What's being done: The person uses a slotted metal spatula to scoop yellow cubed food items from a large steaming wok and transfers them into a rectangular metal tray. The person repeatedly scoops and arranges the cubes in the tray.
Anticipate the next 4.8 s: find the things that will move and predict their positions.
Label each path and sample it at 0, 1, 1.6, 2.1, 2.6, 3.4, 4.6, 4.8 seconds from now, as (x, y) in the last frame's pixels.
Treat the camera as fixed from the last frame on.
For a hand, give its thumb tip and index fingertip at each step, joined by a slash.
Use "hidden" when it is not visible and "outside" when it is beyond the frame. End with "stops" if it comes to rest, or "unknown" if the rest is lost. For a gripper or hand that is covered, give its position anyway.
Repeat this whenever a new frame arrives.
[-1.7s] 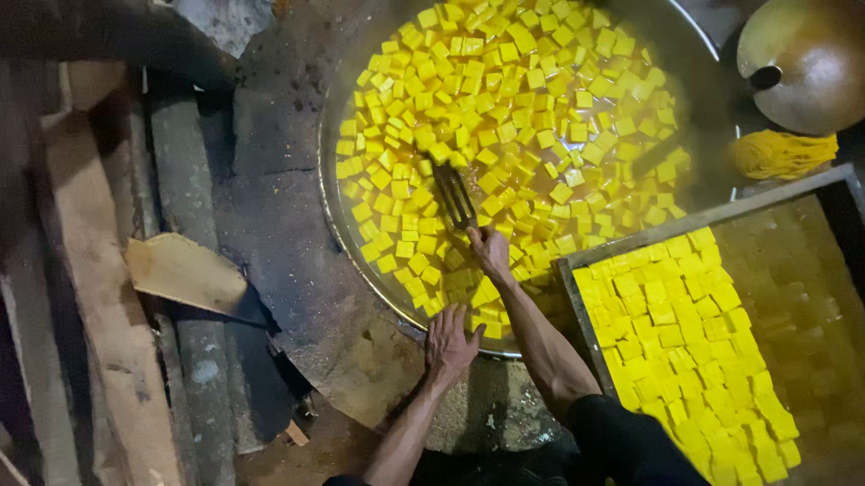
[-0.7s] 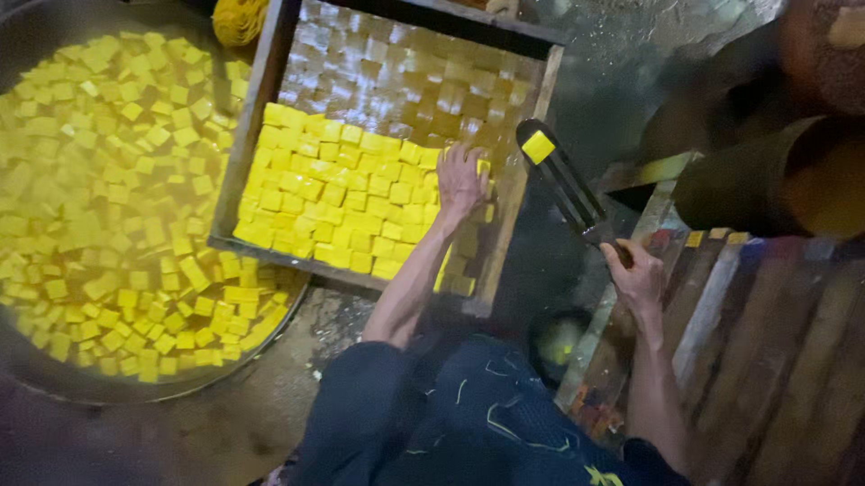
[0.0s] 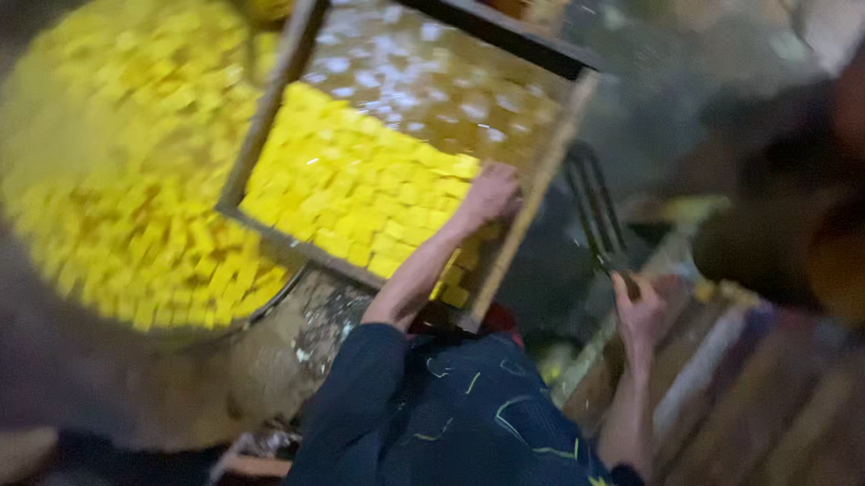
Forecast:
slotted metal spatula: (597, 216) (471, 169) (242, 208) (176, 180) (124, 175) (198, 168) (404, 90) (432, 90)
scoop of yellow tofu cubes: hidden hidden hidden (67, 184) (3, 171) (112, 175) (340, 60) (380, 65)
left hand: (518, 200)/(516, 189) (326, 200)/(304, 185) (203, 291)/(171, 292) (195, 297)/(171, 297) (194, 291)/(176, 292) (193, 291)/(174, 292) (245, 222)/(222, 212) (283, 174)/(265, 159)
right hand: (616, 281)/(621, 279) (495, 243)/(499, 242) (277, 224)/(299, 219) (215, 199)/(236, 195) (160, 188)/(179, 189) (216, 183)/(240, 178) (439, 127)/(452, 123) (464, 126)/(476, 124)

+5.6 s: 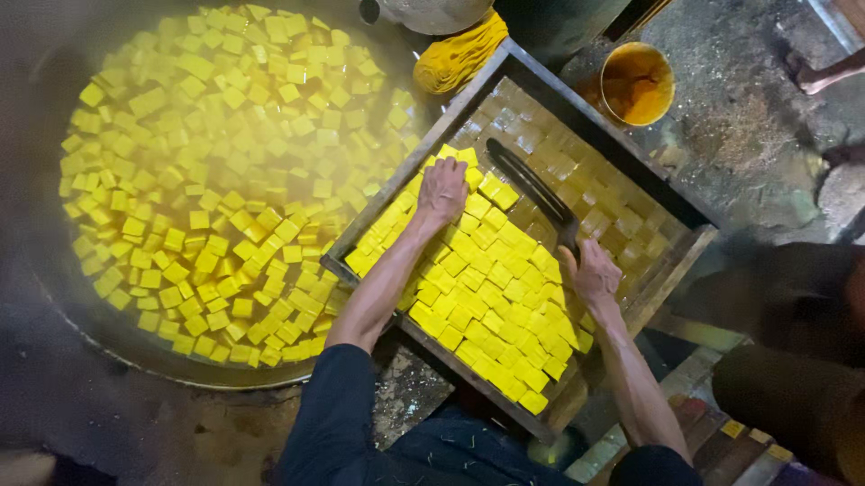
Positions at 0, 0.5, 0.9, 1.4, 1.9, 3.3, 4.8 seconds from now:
slotted metal spatula: (535, 189) (545, 203) (547, 198) (550, 219) (526, 184) (244, 250) (424, 211)
scoop of yellow tofu cubes: hidden hidden hidden hidden hidden (208, 239) (405, 190)
left hand: (464, 187)/(462, 172) (446, 170)/(453, 152) (456, 156)/(480, 127) (466, 177)/(480, 159) (393, 272)/(396, 254) (248, 361)/(227, 353) (316, 326)/(296, 314)
right hand: (561, 251)/(577, 245) (568, 267)/(585, 262) (569, 261)/(583, 257) (572, 279)/(587, 274) (544, 250)/(556, 247) (263, 262)/(280, 257) (474, 264)/(477, 255)

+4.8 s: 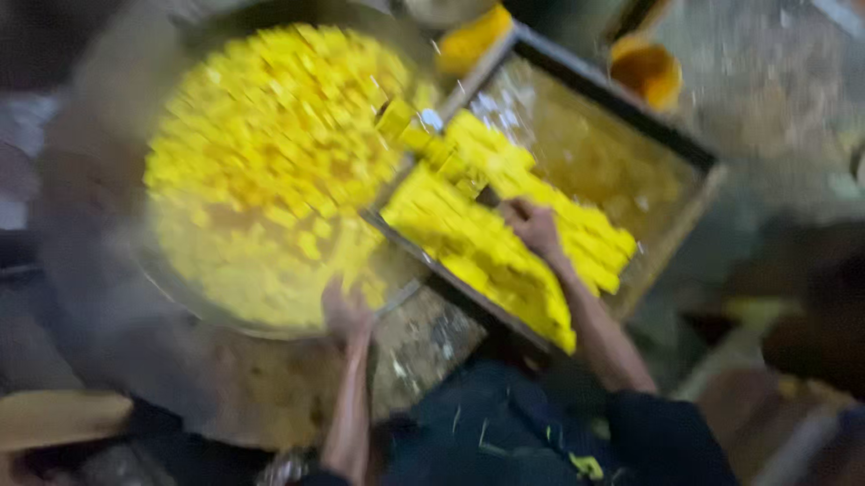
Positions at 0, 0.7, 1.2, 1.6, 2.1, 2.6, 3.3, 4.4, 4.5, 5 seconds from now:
slotted metal spatula: (449, 165) (591, 175) (588, 181) (362, 222) (313, 232) (353, 183) (690, 210) (713, 233) (729, 241) (746, 296)
scoop of yellow tofu cubes: (430, 146) (562, 175) hidden hidden hidden hidden hidden hidden hidden hidden
pair of yellow tofu cubes: hidden hidden hidden hidden (263, 220) (318, 165) (649, 224) (649, 224) (649, 224) hidden
left hand: (358, 287)/(338, 279) (497, 256)/(477, 233) (492, 259)/(472, 238) (348, 297)/(320, 291) (343, 311)/(322, 306) (351, 307)/(330, 302) (408, 297)/(394, 291) (523, 338)/(484, 337) (535, 357)/(509, 350) (633, 206)/(632, 194)
right hand: (502, 209)/(504, 202) (627, 221)/(643, 217) (629, 226)/(640, 222) (427, 262)/(430, 262) (346, 248)/(362, 245) (428, 214)/(430, 212) (726, 262)/(751, 263) (640, 288)/(654, 280) (654, 291)/(664, 283) (701, 342)/(705, 351)

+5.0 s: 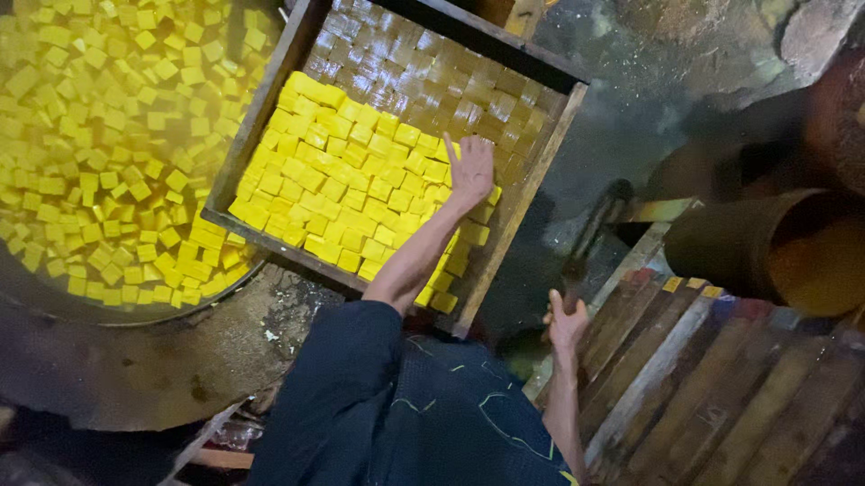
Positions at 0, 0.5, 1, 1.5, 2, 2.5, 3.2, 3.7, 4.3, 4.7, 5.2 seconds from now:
slotted metal spatula: (592, 240) (435, 140) (184, 233) (113, 215) (459, 187) (574, 232) (373, 184) (185, 238) (123, 223) (64, 251) (136, 224)
yellow tofu cube: hidden hidden hidden (96, 181) (456, 134) (492, 174) hidden hidden hidden hidden hidden
scoop of yellow tofu cubes: hidden hidden hidden hidden hidden hidden hidden hidden hidden (40, 241) (144, 215)
left hand: (487, 157)/(484, 144) (333, 245)/(322, 232) (186, 306)/(165, 308) (205, 312)/(191, 314) (206, 269)/(193, 269) (460, 191)/(455, 165) (315, 265)/(303, 251) (141, 321)/(107, 324) (133, 322)/(106, 323) (128, 323)/(102, 325) (125, 321)/(98, 323)
right hand: (552, 290)/(558, 297) (454, 226)/(461, 229) (227, 255)/(250, 253) (186, 250)/(205, 254) (471, 259)/(478, 256) (559, 296)/(558, 299) (401, 238)/(401, 244) (217, 247)/(242, 240) (163, 232)/(178, 222) (134, 258)/(154, 262) (177, 240)/(198, 237)

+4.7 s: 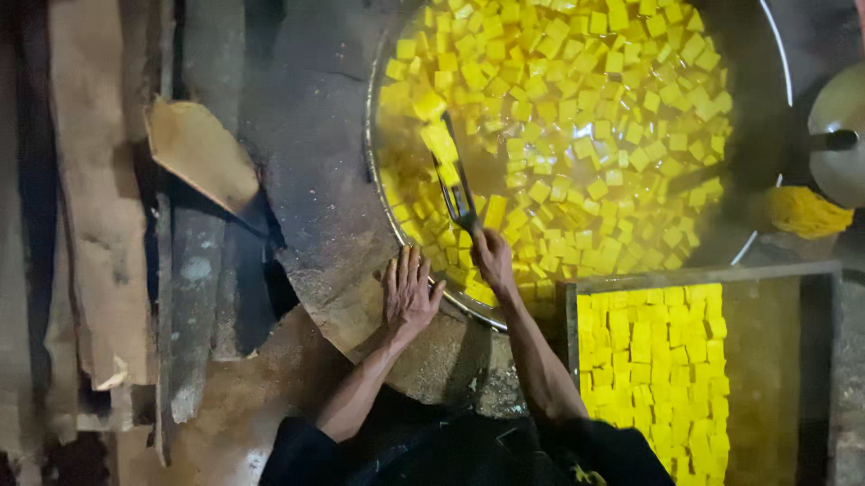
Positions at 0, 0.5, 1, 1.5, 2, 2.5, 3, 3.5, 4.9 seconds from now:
slotted metal spatula: (451, 175) (509, 225) (506, 151) (528, 187) (508, 203) (518, 122) (712, 316) (752, 364) (487, 235)
scoop of yellow tofu cubes: (439, 142) (503, 213) (502, 143) (523, 175) (503, 192) (513, 101) (699, 283) (727, 337) hidden
left hand: (444, 285)/(425, 259) (446, 284)/(427, 257) (443, 284)/(425, 258) (441, 284)/(424, 259) (446, 284)/(428, 258) (443, 285)/(426, 261) (590, 357)/(597, 324) (590, 369)/(600, 339) (459, 306)/(439, 278)
right hand: (478, 237)/(475, 248) (518, 271)/(520, 278) (504, 207)/(500, 216) (523, 244)/(518, 246) (512, 245)/(513, 254) (525, 189)/(519, 193) (707, 377)/(701, 376) (734, 418)/(740, 425) (495, 279)/(496, 292)

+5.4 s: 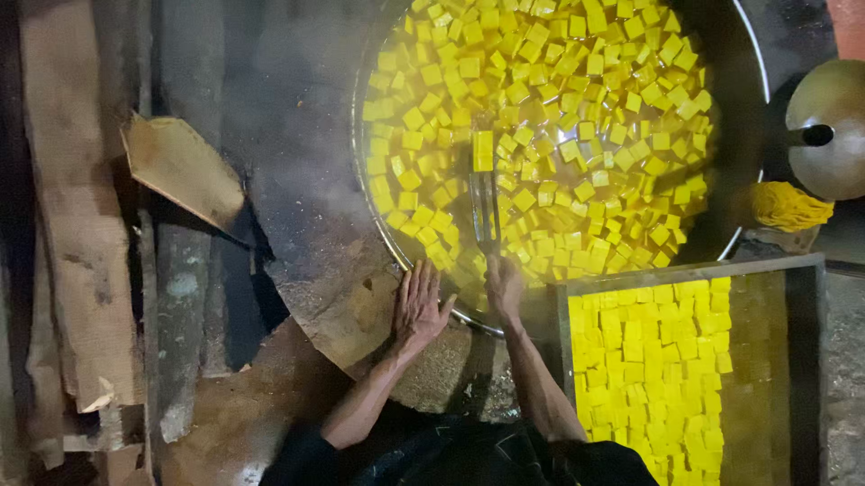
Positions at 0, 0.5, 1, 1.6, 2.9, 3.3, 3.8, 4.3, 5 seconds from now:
slotted metal spatula: (484, 196) (471, 210) (473, 169) (477, 200) (700, 283) (733, 425) (712, 435) (542, 286) (478, 197)
scoop of yellow tofu cubes: (482, 151) (465, 169) (464, 133) (474, 186) (694, 252) (729, 403) (691, 423) hidden hidden
left hand: (453, 297)/(435, 271) (450, 294)/(432, 267) (453, 293)/(435, 263) (450, 294)/(431, 263) (551, 362)/(553, 331) (588, 402)/(593, 366) (584, 400)/(587, 368) (450, 317)/(431, 290) (433, 320)/(415, 292)
right hand: (491, 260)/(492, 267) (487, 268)/(482, 277) (477, 208)/(482, 209) (485, 257)/(483, 262) (686, 365)/(677, 362) outside outside (549, 376)/(548, 369) (480, 235)/(480, 250)

